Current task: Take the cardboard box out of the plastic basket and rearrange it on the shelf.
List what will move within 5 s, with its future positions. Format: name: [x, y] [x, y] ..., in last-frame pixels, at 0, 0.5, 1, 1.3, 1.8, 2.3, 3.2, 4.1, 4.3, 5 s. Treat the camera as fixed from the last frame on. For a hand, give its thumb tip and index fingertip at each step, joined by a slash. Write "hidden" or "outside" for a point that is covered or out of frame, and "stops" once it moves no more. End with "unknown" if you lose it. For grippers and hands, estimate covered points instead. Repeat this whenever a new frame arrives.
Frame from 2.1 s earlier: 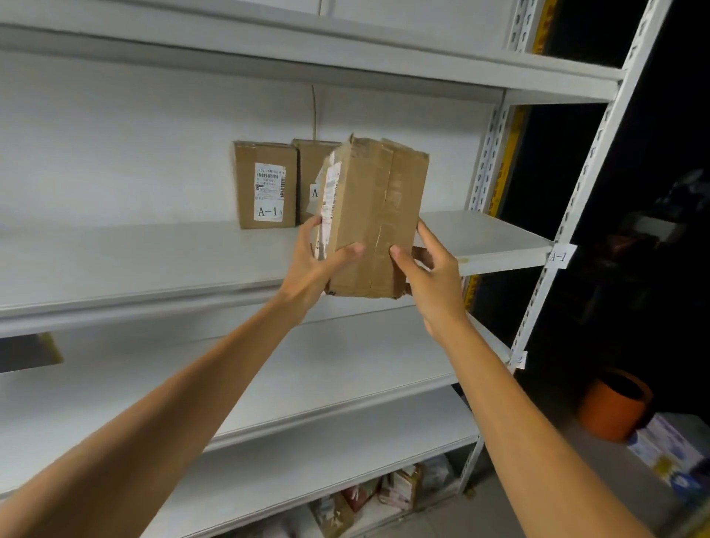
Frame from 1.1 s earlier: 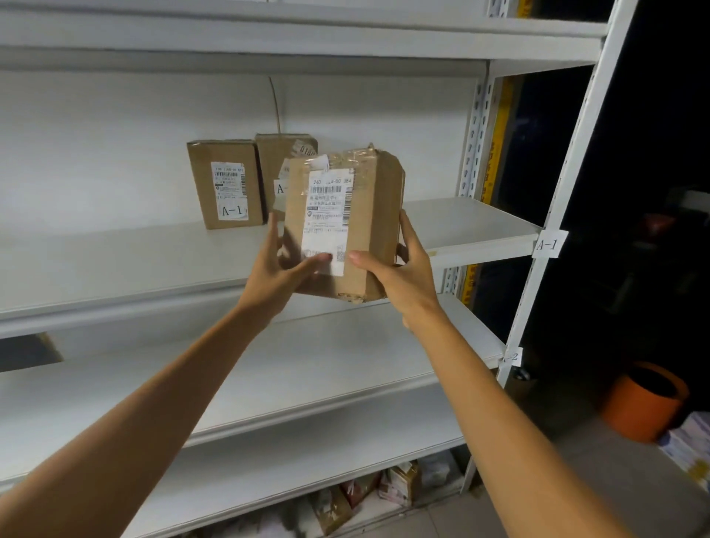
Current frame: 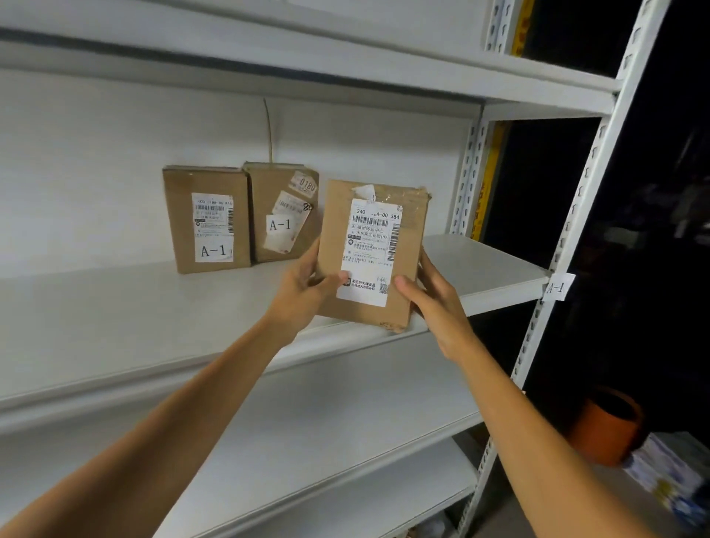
taped cardboard box with upright white label: [371, 254] [385, 233] [374, 216] [365, 208] [359, 205] [355, 210] stops
left hand: [346, 277]/[338, 232] [367, 257]/[354, 223] [364, 235]/[353, 222] [347, 216]/[346, 190] [343, 233]/[359, 206] [399, 245]/[404, 229] outside outside outside outside
right hand: [393, 276]/[405, 241] [393, 262]/[412, 225] [375, 235]/[393, 214] [362, 229]/[381, 211] [359, 228]/[372, 217] [424, 235]/[431, 225] outside outside outside outside

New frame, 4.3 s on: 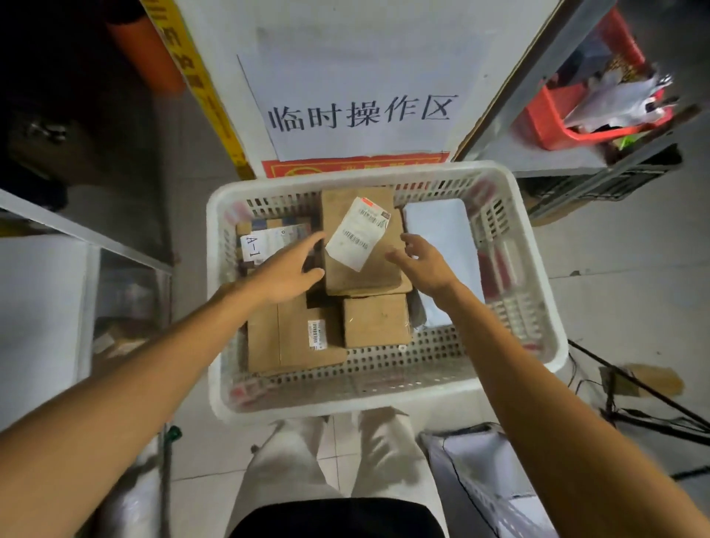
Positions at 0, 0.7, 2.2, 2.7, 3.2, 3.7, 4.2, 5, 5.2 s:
cardboard box with slanted red-marked label: [362, 240] [357, 248] [183, 87] hidden hidden hidden hidden hidden hidden
left hand: [325, 269]/[326, 228] [350, 269]/[331, 249] [68, 147]/[45, 82] unknown
right hand: [386, 249]/[402, 233] [379, 256]/[386, 248] [204, 150]/[225, 101] unknown

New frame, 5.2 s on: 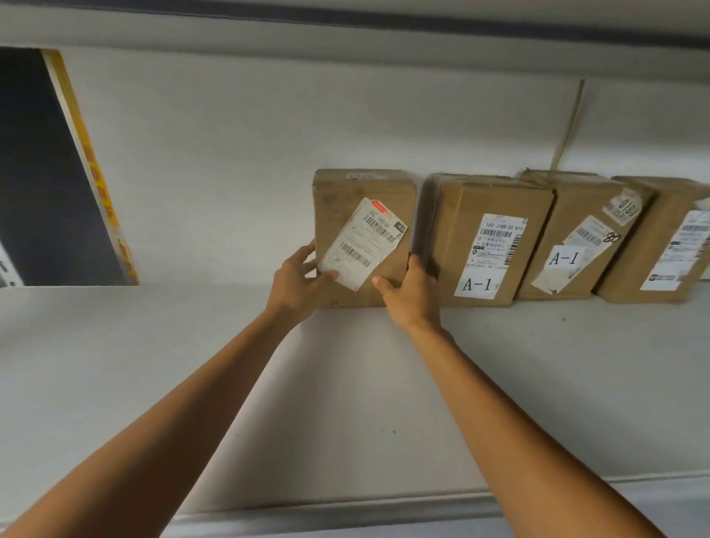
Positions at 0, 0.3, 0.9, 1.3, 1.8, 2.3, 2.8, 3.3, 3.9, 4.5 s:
cardboard box with slanted red-marked label: [364, 237] [364, 239] [379, 258] stops
left hand: [333, 273]/[320, 243] [313, 282]/[318, 264] [517, 347]/[510, 312] outside unknown
right hand: [377, 280]/[394, 267] [385, 293]/[402, 267] [604, 351]/[619, 314] outside unknown

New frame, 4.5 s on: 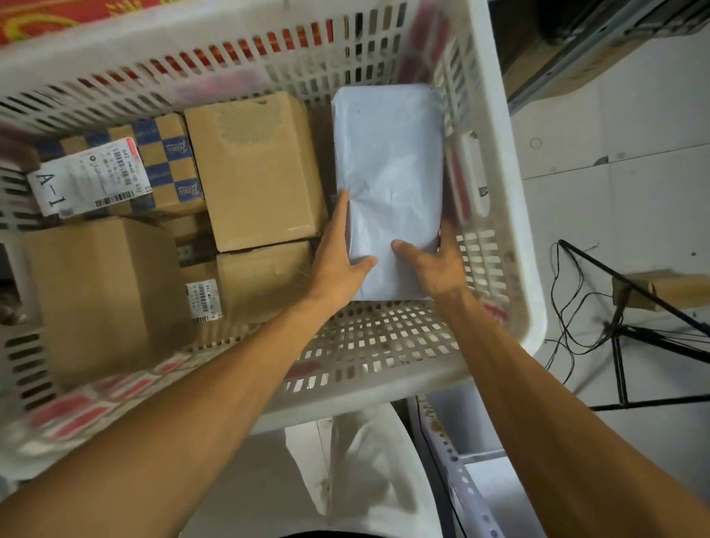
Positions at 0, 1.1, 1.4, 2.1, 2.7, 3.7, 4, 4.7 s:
left hand: [373, 258]/[341, 190] outside unknown

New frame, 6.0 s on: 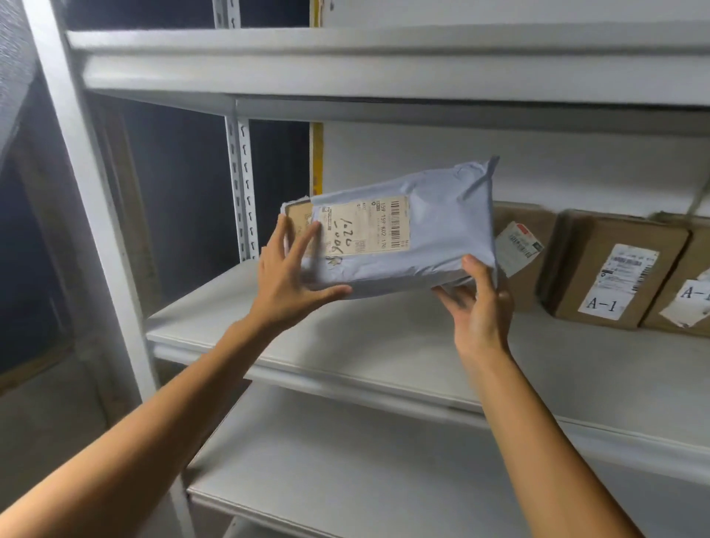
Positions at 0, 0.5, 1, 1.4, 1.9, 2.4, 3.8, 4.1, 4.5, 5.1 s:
pale blue plastic-wrapped parcel: [390, 233] [391, 219] [421, 208] [415, 221] [420, 213] [420, 219] stops
left hand: [353, 286]/[320, 218] [379, 275]/[349, 194] [393, 238]/[373, 210] [400, 251]/[378, 230] [403, 255]/[385, 240] [392, 269]/[384, 245] unknown
right hand: [459, 263]/[476, 248] [405, 231]/[442, 214] [407, 239]/[449, 215] [414, 248]/[435, 237] [416, 245]/[431, 249] [430, 264]/[444, 254] unknown

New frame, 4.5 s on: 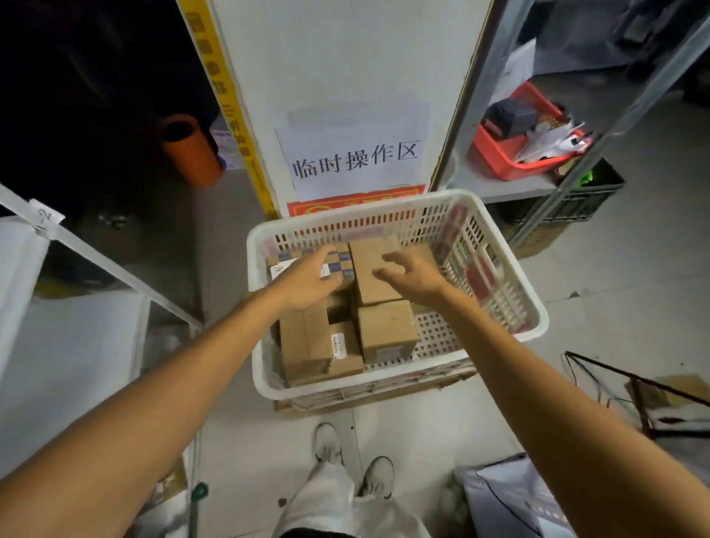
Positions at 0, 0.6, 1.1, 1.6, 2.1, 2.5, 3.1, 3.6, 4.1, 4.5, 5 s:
plain cardboard box with torn patch: [376, 270] [376, 270] [381, 268] [395, 273] [402, 259] [373, 234] [185, 126] outside hidden hidden hidden
left hand: [340, 277]/[338, 246] [365, 284]/[364, 270] [373, 283]/[365, 278] [392, 289]/[371, 276] [397, 275]/[369, 259] [355, 248]/[345, 240] [178, 167]/[124, 150] outside unknown
right hand: [374, 268]/[382, 255] [403, 262]/[407, 259] [399, 272]/[406, 268] [414, 274]/[422, 268] [424, 270]/[428, 260] [400, 250]/[402, 237] [245, 142]/[232, 106] outside unknown

